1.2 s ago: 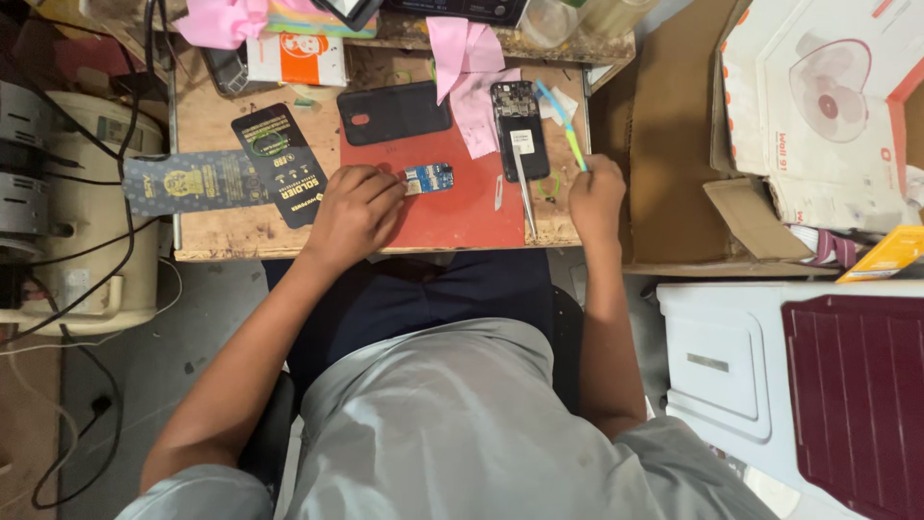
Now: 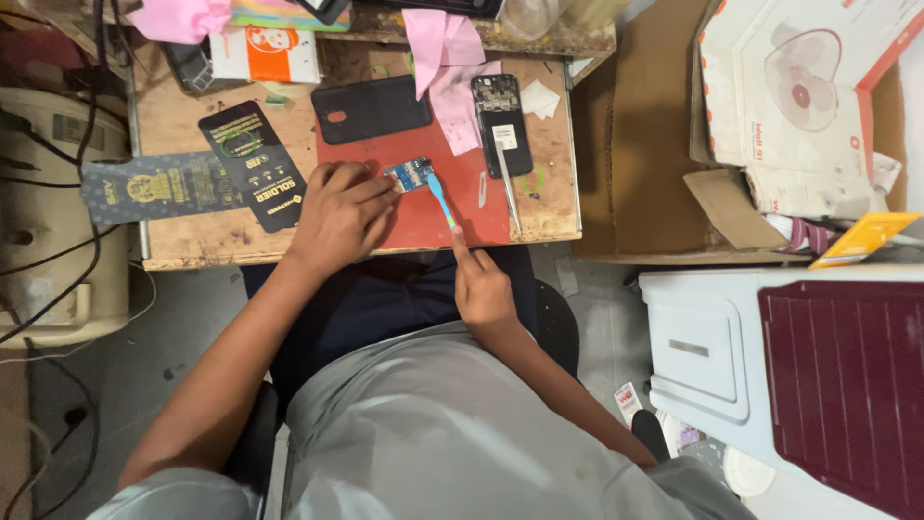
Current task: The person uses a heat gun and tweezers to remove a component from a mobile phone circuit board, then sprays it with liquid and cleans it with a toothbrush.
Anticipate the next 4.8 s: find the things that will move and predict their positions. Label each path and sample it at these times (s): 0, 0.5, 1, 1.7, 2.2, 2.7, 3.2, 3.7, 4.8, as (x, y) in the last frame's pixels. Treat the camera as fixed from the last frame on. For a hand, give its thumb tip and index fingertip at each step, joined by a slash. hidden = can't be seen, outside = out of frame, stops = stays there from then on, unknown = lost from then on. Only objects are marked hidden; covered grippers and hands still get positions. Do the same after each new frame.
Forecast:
blue and green toothbrush: (449, 217) (444, 212) (440, 215) (433, 202) (422, 215) (416, 224) (406, 211) (411, 223) (442, 204)
left hand: (391, 210)/(396, 192) (390, 209)/(398, 192) (386, 209)/(393, 193) (377, 215)/(388, 197) stops
right hand: (463, 255)/(460, 217) (462, 248)/(461, 210) (455, 252)/(454, 217) (442, 252)/(436, 213) (435, 260)/(426, 222) (430, 263)/(422, 225) (423, 258)/(414, 222) (425, 261)/(415, 227) (453, 241)/(446, 207)

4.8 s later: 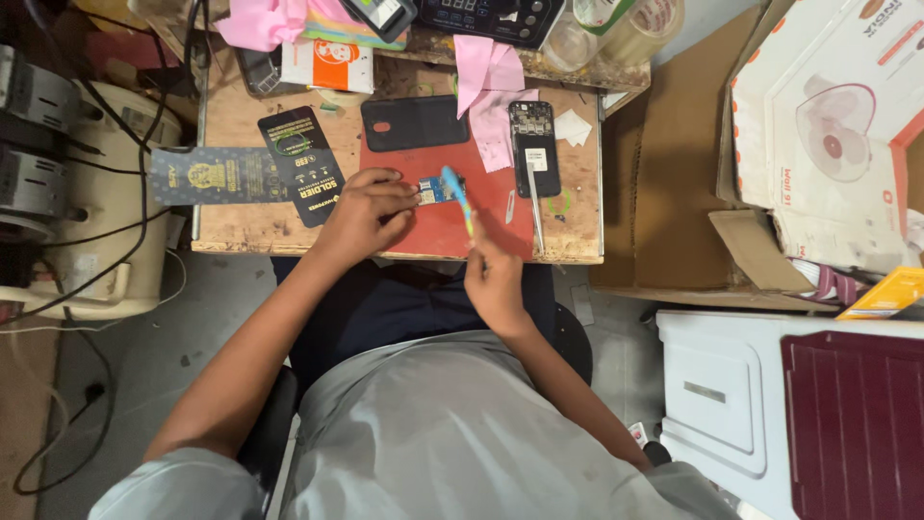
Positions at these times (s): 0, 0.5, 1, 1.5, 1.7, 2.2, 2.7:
blue and green toothbrush: (468, 212) (429, 232) (434, 238) (447, 237) (449, 236) (447, 236) (496, 178)
small blue phone circuit board: (437, 189) (428, 198) (423, 202) (423, 199) stops
left hand: (409, 216)/(411, 198) (388, 203)/(385, 191) (389, 202)/(384, 191) (387, 203)/(393, 189) stops
right hand: (475, 248)/(472, 215) (448, 262)/(442, 228) (457, 271)/(449, 237) (468, 273)/(463, 239) (470, 274)/(467, 241) (469, 269)/(465, 236) (505, 220)/(500, 185)

